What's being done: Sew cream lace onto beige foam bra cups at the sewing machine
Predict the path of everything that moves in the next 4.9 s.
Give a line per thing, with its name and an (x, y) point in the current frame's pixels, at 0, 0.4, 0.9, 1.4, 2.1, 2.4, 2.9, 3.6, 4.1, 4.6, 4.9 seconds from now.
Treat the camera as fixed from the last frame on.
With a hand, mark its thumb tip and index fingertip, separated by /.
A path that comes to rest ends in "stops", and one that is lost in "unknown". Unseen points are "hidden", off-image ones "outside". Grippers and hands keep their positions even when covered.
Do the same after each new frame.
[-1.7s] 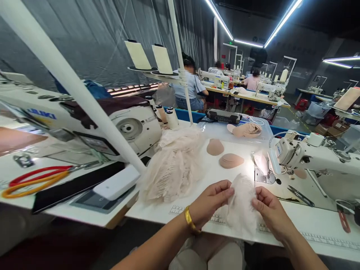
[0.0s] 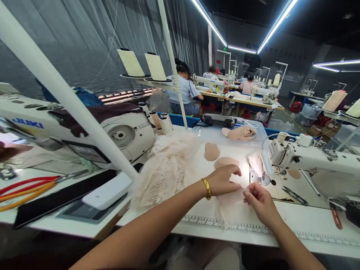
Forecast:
cream lace piece: (236, 210) (250, 181) (254, 189) (253, 187) (256, 189) (257, 188) (256, 187) (241, 182) (247, 199) (248, 196) (247, 196)
beige foam bra cup: (229, 196) (249, 178) (254, 186) hidden hidden hidden hidden (246, 182) (249, 201) stops
left hand: (239, 186)/(240, 178) (247, 180)/(233, 177) (247, 189)/(247, 192) (253, 189)/(250, 191) (257, 186)/(255, 190) (259, 183)/(257, 186) (260, 182)/(260, 184) (256, 210)/(259, 203) (244, 185)/(246, 187) (244, 179)/(245, 183) (247, 181)/(246, 182)
right hand: (245, 190)/(247, 196) (262, 182)/(257, 185) (260, 189)/(254, 192) (267, 191)/(257, 193) (266, 190)/(259, 188) (267, 186)/(264, 188) (269, 187)/(262, 186) (257, 184)/(258, 179) (254, 210)/(258, 193) (256, 208)/(261, 192) (258, 205)/(262, 191)

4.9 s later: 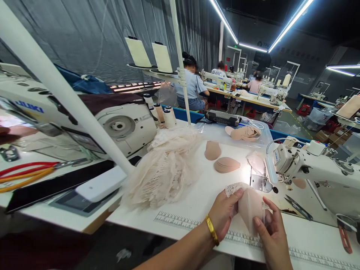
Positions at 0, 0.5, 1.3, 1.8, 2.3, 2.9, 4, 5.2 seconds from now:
cream lace piece: (246, 204) (247, 206) (255, 216) (255, 215) (255, 212) (260, 203) (264, 194) (254, 186)
beige foam bra cup: (251, 208) (250, 209) (260, 201) (260, 199) (261, 197) (261, 191) (257, 177) (253, 184)
left hand: (247, 188)/(247, 188) (250, 190)/(250, 194) (245, 201)/(252, 211) (250, 204)/(254, 208) (252, 202)/(253, 205) (250, 190)/(251, 195) (255, 192)/(256, 196) (248, 164)/(253, 168)
right hand: (257, 216)/(263, 199) (257, 216)/(260, 200) (273, 192)/(264, 195) (274, 195)/(263, 192) (276, 194)/(266, 194) (270, 199)/(263, 203) (280, 192)/(272, 187) (268, 201)/(260, 197)

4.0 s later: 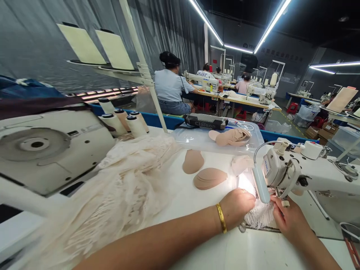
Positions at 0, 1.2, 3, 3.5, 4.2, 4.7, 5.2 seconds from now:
cream lace piece: (259, 210) (246, 201) (257, 214) (259, 211) (261, 210) (261, 210) (255, 201)
beige foam bra cup: (249, 189) (245, 200) (256, 214) (258, 211) (261, 210) (261, 210) (254, 198)
left hand: (248, 208)/(249, 213) (237, 176)/(244, 179) (243, 209)/(250, 212) (246, 203)/(246, 210) (246, 199)/(245, 207) (249, 201)/(249, 207) (248, 215)/(249, 220)
right hand: (277, 205)/(267, 200) (264, 219)/(254, 216) (272, 209)/(259, 204) (271, 207)/(258, 196) (275, 201)/(270, 199) (274, 201)/(270, 199) (272, 215)/(264, 219)

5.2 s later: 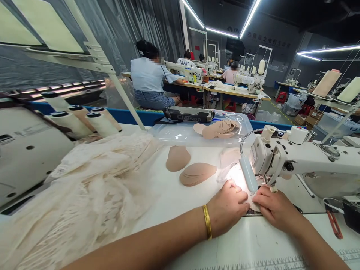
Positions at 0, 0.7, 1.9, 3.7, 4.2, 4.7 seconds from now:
cream lace piece: (246, 191) hidden (238, 173) hidden hidden hidden
beige foam bra cup: (245, 188) hidden (238, 173) hidden hidden hidden
right hand: (262, 202)/(255, 207) (259, 195)/(254, 199) (258, 197)/(252, 197) unknown

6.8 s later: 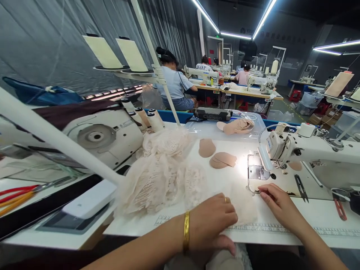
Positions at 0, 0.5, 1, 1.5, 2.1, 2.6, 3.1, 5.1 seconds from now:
cream lace piece: (242, 206) (243, 208) (239, 194) (244, 203) (242, 177) (243, 175) (241, 173) (246, 165)
beige foam bra cup: (226, 159) (226, 159) (229, 158) (240, 201) (241, 177) (244, 178) (248, 174) (250, 169)
left hand: (238, 228)/(233, 224) (243, 198)/(247, 188) (229, 158)/(228, 160) (248, 191)/(249, 184) (234, 177)/(236, 168) (233, 160)/(237, 158) (252, 183)/(248, 189) (257, 177)/(256, 177)
right hand: (263, 193)/(258, 192) (250, 192)/(246, 191) (251, 182)/(251, 178) (251, 185)/(250, 180) (255, 184)/(247, 185) (261, 185)/(255, 192) (268, 184)/(259, 188) (269, 183)/(262, 183)

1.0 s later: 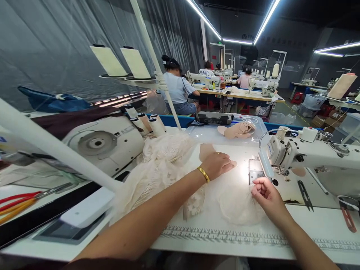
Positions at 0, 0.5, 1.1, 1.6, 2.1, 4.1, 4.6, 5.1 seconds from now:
cream lace piece: (240, 202) (245, 212) (243, 184) (245, 182) (242, 179) (247, 170) (244, 164) (238, 203)
beige foam bra cup: (229, 164) (240, 211) (242, 184) (245, 185) (250, 181) (251, 175) (248, 168) (238, 205)
left hand: (230, 163)/(229, 166) (249, 199)/(250, 192) (235, 184)/(236, 174) (233, 165)/(238, 164) (253, 190)/(250, 196) (259, 183)/(258, 184) (250, 177)/(255, 179) (243, 193)/(242, 190)
right hand: (252, 189)/(252, 185) (252, 193)/(252, 187) (256, 192)/(248, 192) (263, 192)/(257, 200) (270, 191)/(261, 196) (271, 190)/(265, 190) (267, 187)/(262, 187) (249, 214)/(249, 199)

